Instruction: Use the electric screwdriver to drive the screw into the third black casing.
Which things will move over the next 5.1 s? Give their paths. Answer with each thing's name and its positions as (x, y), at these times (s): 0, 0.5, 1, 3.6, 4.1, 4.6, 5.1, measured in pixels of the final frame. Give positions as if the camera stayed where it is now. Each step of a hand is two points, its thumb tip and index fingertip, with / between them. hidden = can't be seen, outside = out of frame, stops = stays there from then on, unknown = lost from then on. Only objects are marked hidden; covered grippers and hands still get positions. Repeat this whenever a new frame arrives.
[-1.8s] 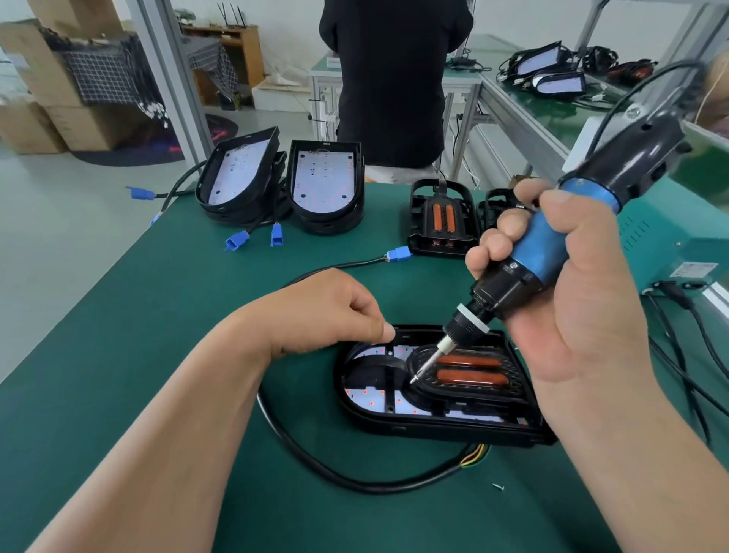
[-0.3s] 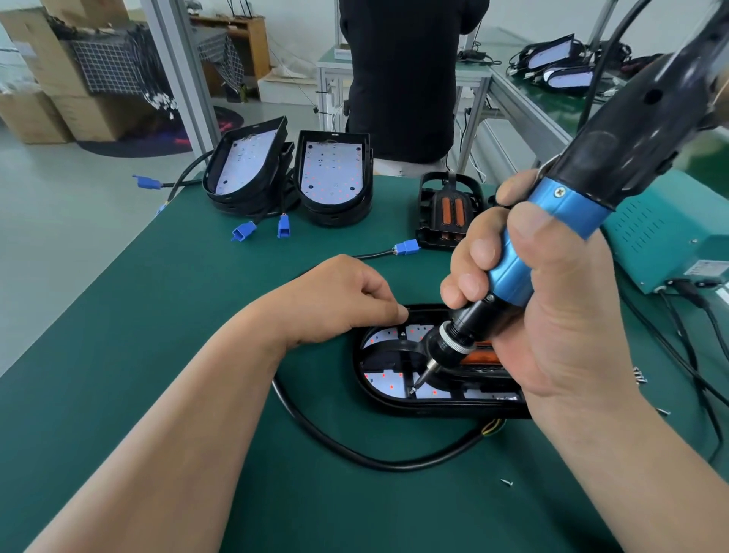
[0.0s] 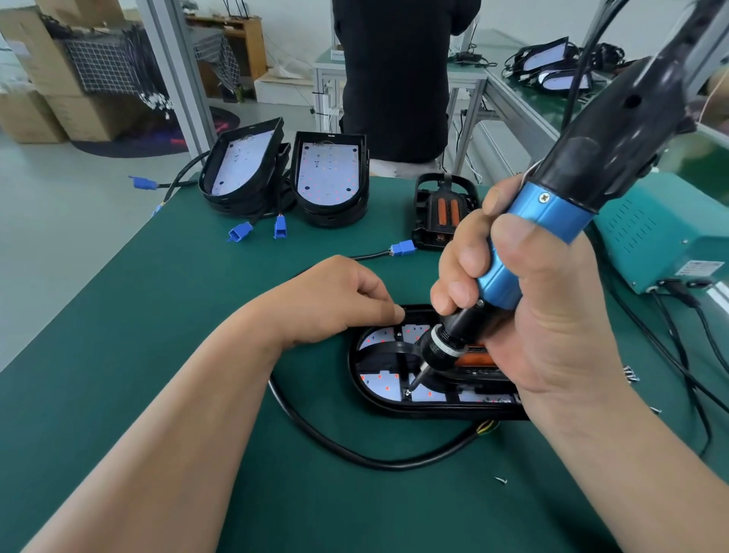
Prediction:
blue and black electric screwdriver: (540, 228) (544, 229) (538, 229) (625, 235) (623, 227) (616, 223) (614, 224)
black casing with orange-striped cover and cable: (442, 363) (442, 363) (441, 365) (457, 370) stops
left hand: (402, 314)/(387, 323) (403, 316)/(382, 324) (405, 315)/(382, 324) (389, 263)/(410, 267) (415, 293)/(429, 289) (423, 303)/(438, 298) (423, 301)/(439, 294)
right hand: (481, 228)/(491, 216) (486, 228)/(484, 203) (482, 224)/(489, 211) (630, 197)/(611, 188) (638, 178)/(618, 178) (632, 175)/(612, 177) (630, 174)/(609, 179)

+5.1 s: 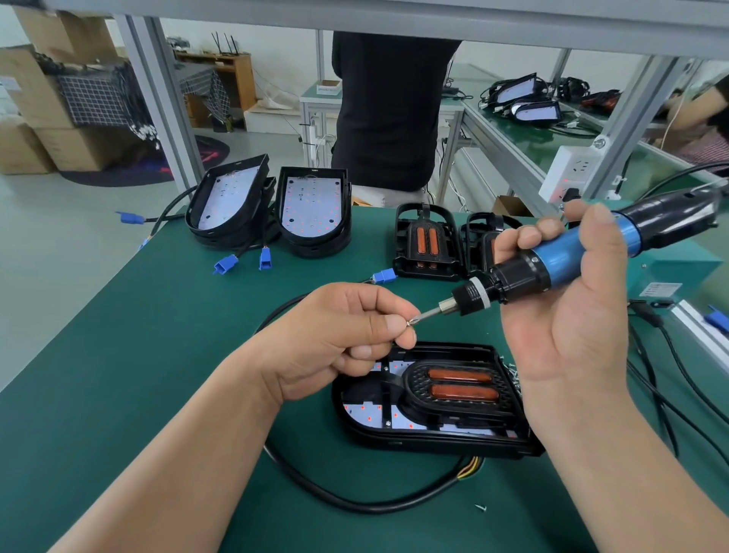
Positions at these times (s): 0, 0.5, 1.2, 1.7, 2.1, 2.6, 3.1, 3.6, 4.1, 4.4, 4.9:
blue and black electric screwdriver: (569, 255) (550, 253) (549, 266) (575, 263) (587, 260) (610, 262) (614, 254) (598, 254) (594, 264) stops
black casing with orange-striped cover and cable: (433, 398) (433, 398) (433, 398) (432, 395) (413, 375) (400, 344) stops
small silver screw: (410, 323) (406, 325) (406, 328) (424, 324) (436, 324) (457, 352) (468, 368) (464, 376) stops
left hand: (400, 331)/(414, 325) (399, 328)/(406, 324) (398, 308)/(414, 325) (392, 335)/(348, 357) (378, 332)/(360, 337) (361, 306)/(345, 314) stops
right hand: (579, 212)/(562, 215) (564, 210)/(540, 230) (563, 219)/(539, 238) (583, 218)/(563, 233) (595, 214)/(577, 230) (601, 221)/(591, 223) (592, 223)/(584, 208) (564, 234)/(555, 214) (544, 264)/(537, 226) (537, 263)/(541, 242) (539, 258)/(521, 215)

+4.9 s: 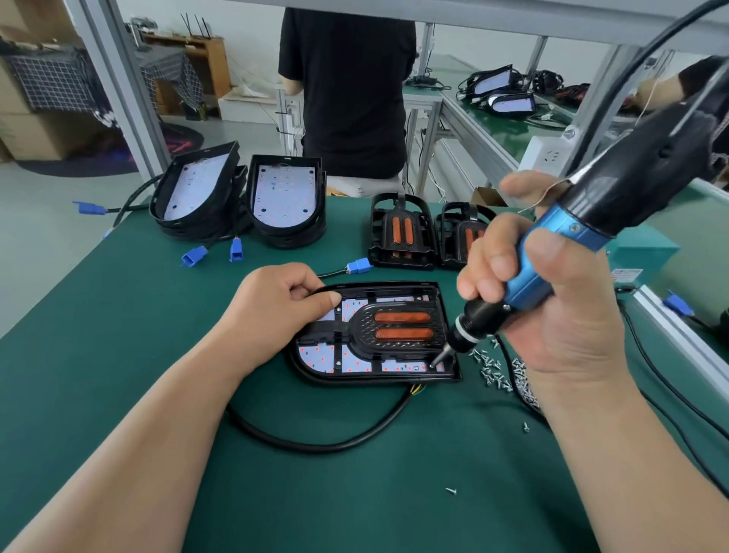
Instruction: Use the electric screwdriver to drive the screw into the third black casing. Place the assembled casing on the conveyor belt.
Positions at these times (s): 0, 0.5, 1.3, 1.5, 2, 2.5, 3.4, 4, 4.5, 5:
blue and black electric screwdriver: (552, 251) outside (618, 267) (597, 292) (576, 308) (577, 313) (578, 321) stops
black casing with orange-striped cover and cable: (372, 333) (370, 332) (368, 333) (369, 333) (371, 332) (372, 330) (355, 358) (343, 362) (337, 349) (333, 322)
left hand: (334, 295)/(316, 306) (335, 294)/(319, 303) (335, 296)/(325, 299) (336, 297)/(323, 301) (335, 296)/(322, 301) (325, 269)/(291, 305) (312, 292)/(317, 295) (341, 309)/(310, 327) (327, 298)/(288, 311) (308, 276)/(278, 301)
right hand: (501, 243)/(486, 202) outside/(714, 168) (585, 271)/(597, 274) (572, 307)/(590, 302) (556, 328)/(578, 310) (468, 282)/(476, 278) (428, 310)/(396, 291) (415, 302)/(403, 281) (434, 306)/(406, 304) (413, 325)/(430, 333)

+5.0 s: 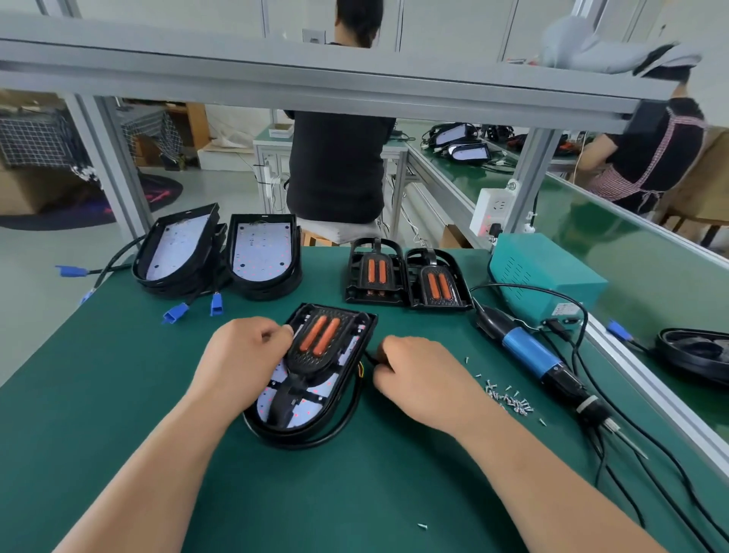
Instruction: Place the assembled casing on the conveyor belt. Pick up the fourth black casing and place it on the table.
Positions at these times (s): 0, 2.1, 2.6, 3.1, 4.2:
black casing with orange-striped cover and cable: (310, 369) outside outside outside outside
left hand: (286, 327)/(257, 352) (247, 324)/(256, 345) unknown
right hand: (384, 367)/(400, 373) outside outside outside (535, 277)/(527, 284)

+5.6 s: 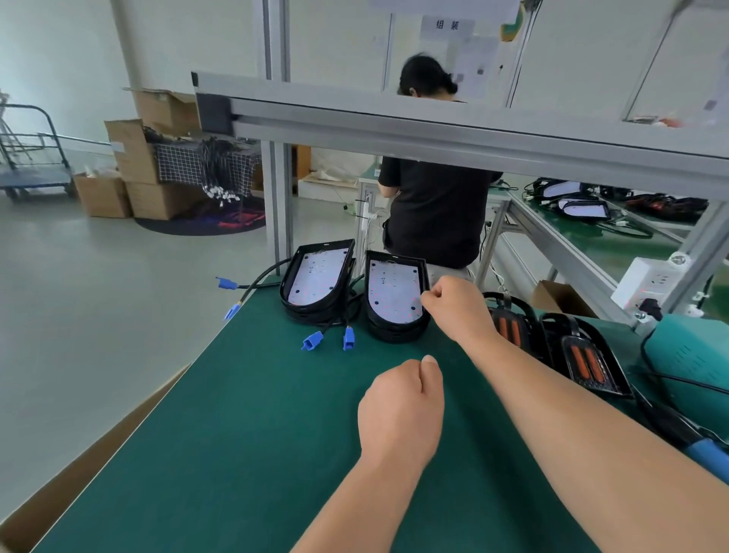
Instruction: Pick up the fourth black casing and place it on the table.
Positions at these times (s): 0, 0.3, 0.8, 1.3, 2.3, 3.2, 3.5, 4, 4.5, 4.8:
black casing with white LED board and cable: (396, 291) (400, 293) (401, 297) (445, 272) (507, 349) (583, 435) (555, 464) (512, 419) (478, 446) (475, 492)
left hand: (422, 356)/(412, 399) (421, 355)/(413, 399) (420, 355)/(413, 399) (413, 360)/(405, 390) (401, 331)/(401, 357) (497, 464)/(497, 481) (515, 530)/outside (452, 361)/(460, 399) (431, 407)/(441, 405) (444, 437)/(462, 436)
right hand: (430, 297)/(444, 307) (434, 303)/(453, 311) (434, 303)/(456, 310) (463, 302)/(470, 324) (485, 351)/(478, 343) (563, 474)/(568, 455) (566, 512)/(543, 486) (533, 482)/(539, 472) (552, 436)/(558, 486) (578, 420)/(581, 445)

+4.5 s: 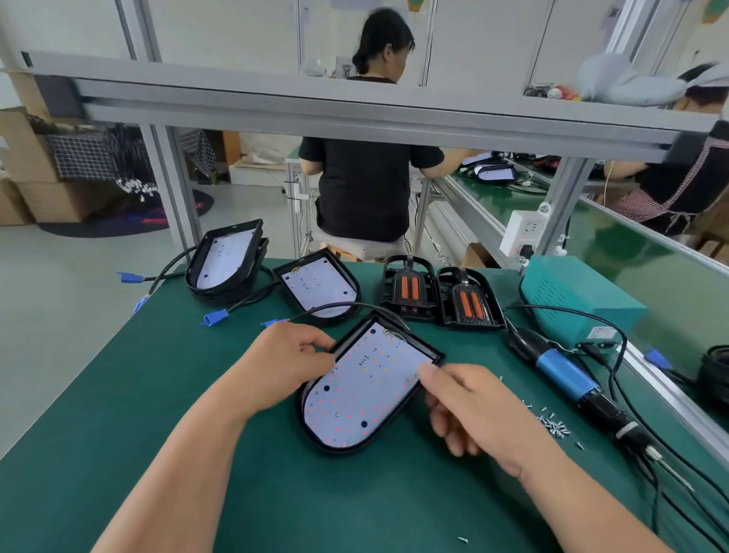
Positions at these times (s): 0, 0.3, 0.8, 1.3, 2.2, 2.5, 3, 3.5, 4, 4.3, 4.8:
black casing with white LED board and cable: (367, 384) (367, 422) (389, 424) (388, 426) (385, 419) (386, 417) (377, 430) (383, 435) (381, 427) (383, 422) (385, 417)
black cover with two orange stripes: (469, 299) (469, 299) (469, 299) (467, 299) (463, 288) (468, 279) (397, 379) (390, 414) (389, 417) (392, 413) (394, 410)
left hand: (328, 360)/(336, 356) (338, 383)/(353, 378) (369, 377)/(379, 367) (372, 363)/(367, 373) (368, 364)/(370, 372) (359, 369)/(345, 380) (334, 329)/(307, 358) (361, 370)/(321, 387) (361, 376)/(361, 378) stops
right hand: (419, 364)/(431, 404) (442, 348)/(449, 369) (445, 366)/(434, 354) (463, 322)/(478, 310) (449, 306)/(472, 302) (458, 308)/(481, 275) (441, 431)/(393, 356) (441, 448)/(379, 406) (399, 442)/(379, 406) (419, 438)/(407, 408) (462, 530)/(460, 508)

